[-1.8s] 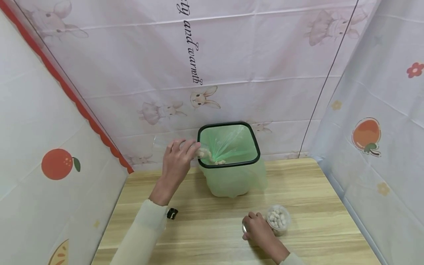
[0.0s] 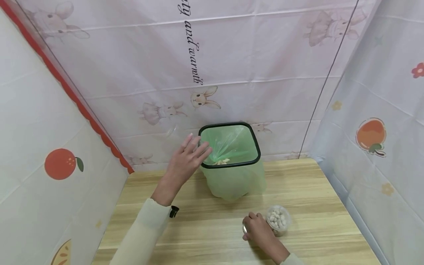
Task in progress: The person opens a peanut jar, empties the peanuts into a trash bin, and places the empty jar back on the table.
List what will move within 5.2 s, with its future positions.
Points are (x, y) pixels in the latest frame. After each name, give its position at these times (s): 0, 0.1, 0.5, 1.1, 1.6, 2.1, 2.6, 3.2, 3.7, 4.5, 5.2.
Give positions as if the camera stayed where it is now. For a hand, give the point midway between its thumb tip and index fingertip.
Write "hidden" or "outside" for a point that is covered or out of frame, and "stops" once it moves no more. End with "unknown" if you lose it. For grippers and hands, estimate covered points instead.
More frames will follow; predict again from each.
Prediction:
tall narrow clear jar: (187, 144) (187, 144) (184, 149) (181, 158) (184, 169) (190, 186) (195, 199) (199, 207) stops
small round lid: (245, 227) (245, 228) (245, 227) (245, 227) (245, 227) (244, 227) (243, 226) (241, 224) (239, 223) stops
left hand: (200, 147) (200, 147) (197, 146) (190, 154) (185, 166) (189, 183) (194, 194) (197, 202) stops
right hand: (240, 231) (241, 230) (240, 230) (240, 230) (240, 230) (239, 229) (238, 229) (235, 226) (233, 225) (232, 223) (231, 222)

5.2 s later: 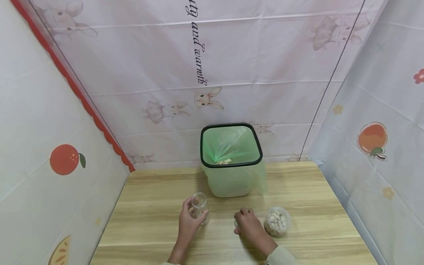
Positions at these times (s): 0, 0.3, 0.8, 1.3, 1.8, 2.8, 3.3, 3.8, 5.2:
left hand: (199, 204) (200, 205) (199, 205) (197, 204) (197, 202) (205, 199) (218, 202) (232, 208) (257, 216)
right hand: (231, 223) (231, 222) (230, 223) (231, 221) (236, 215) (253, 216) (259, 216) (264, 216) (267, 216)

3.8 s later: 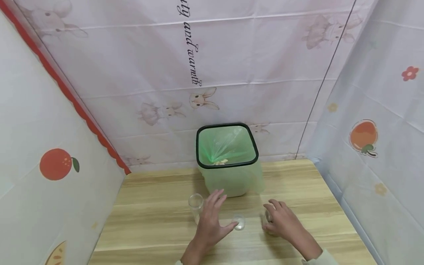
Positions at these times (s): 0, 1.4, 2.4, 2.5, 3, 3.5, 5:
wide clear jar of peanuts: (272, 220) (273, 222) (270, 221) (269, 221) (268, 221) (267, 221) (243, 214)
wide clear plastic lid: (274, 215) (275, 216) (273, 215) (272, 215) (272, 214) (270, 215) (247, 208)
left hand: (229, 209) (254, 217) (266, 221) (266, 221) (268, 221) (269, 220) (245, 211)
right hand: (261, 216) (265, 216) (264, 216) (264, 216) (264, 216) (263, 216) (242, 208)

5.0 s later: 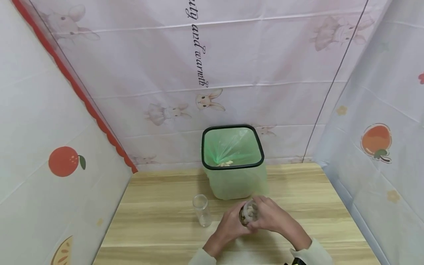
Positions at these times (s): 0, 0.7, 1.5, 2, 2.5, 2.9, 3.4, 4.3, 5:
wide clear jar of peanuts: (247, 216) (237, 220) (233, 222) (231, 226) (232, 224) (230, 218) (234, 217) (233, 221) (232, 216)
wide clear plastic lid: (252, 211) (242, 216) (238, 219) (237, 225) (239, 223) (238, 213) (240, 211) (240, 218) (239, 211)
left hand: (250, 213) (239, 217) (236, 221) (236, 225) (235, 223) (232, 215) (233, 217) (234, 220) (234, 216)
right hand: (247, 211) (236, 218) (233, 219) (232, 224) (231, 222) (233, 211) (234, 213) (234, 218) (231, 209)

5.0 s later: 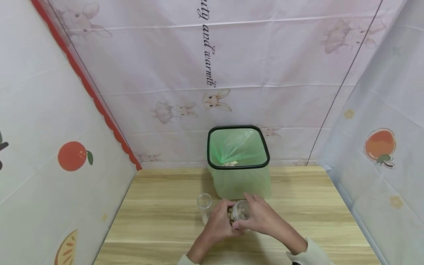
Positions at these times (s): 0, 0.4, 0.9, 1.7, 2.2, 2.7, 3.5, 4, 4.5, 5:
wide clear plastic lid: (243, 211) (244, 210) (243, 216) (244, 211) (243, 213) (243, 218) (243, 214) (245, 216) (248, 215) (252, 207)
right hand: (236, 208) (235, 212) (236, 218) (235, 213) (236, 215) (234, 218) (235, 214) (236, 218) (239, 215) (241, 206)

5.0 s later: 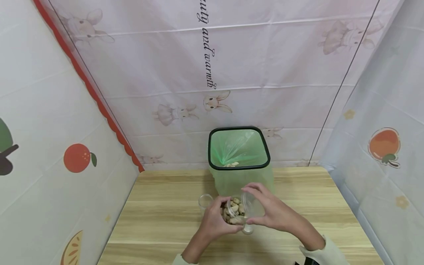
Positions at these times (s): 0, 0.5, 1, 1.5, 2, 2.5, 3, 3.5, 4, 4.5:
wide clear jar of peanuts: (233, 211) (232, 206) (227, 201) (218, 193) (209, 181) (205, 175) (202, 169) (202, 166) (203, 160) (203, 158)
wide clear plastic lid: (252, 206) (259, 203) (261, 210) (266, 214) (270, 218) (271, 222) (272, 226) (271, 226) (272, 227) (273, 224)
left hand: (234, 212) (230, 208) (224, 203) (216, 194) (207, 182) (203, 174) (201, 168) (200, 165) (202, 159) (201, 157)
right hand: (241, 205) (246, 203) (250, 210) (256, 214) (261, 217) (263, 221) (264, 227) stops

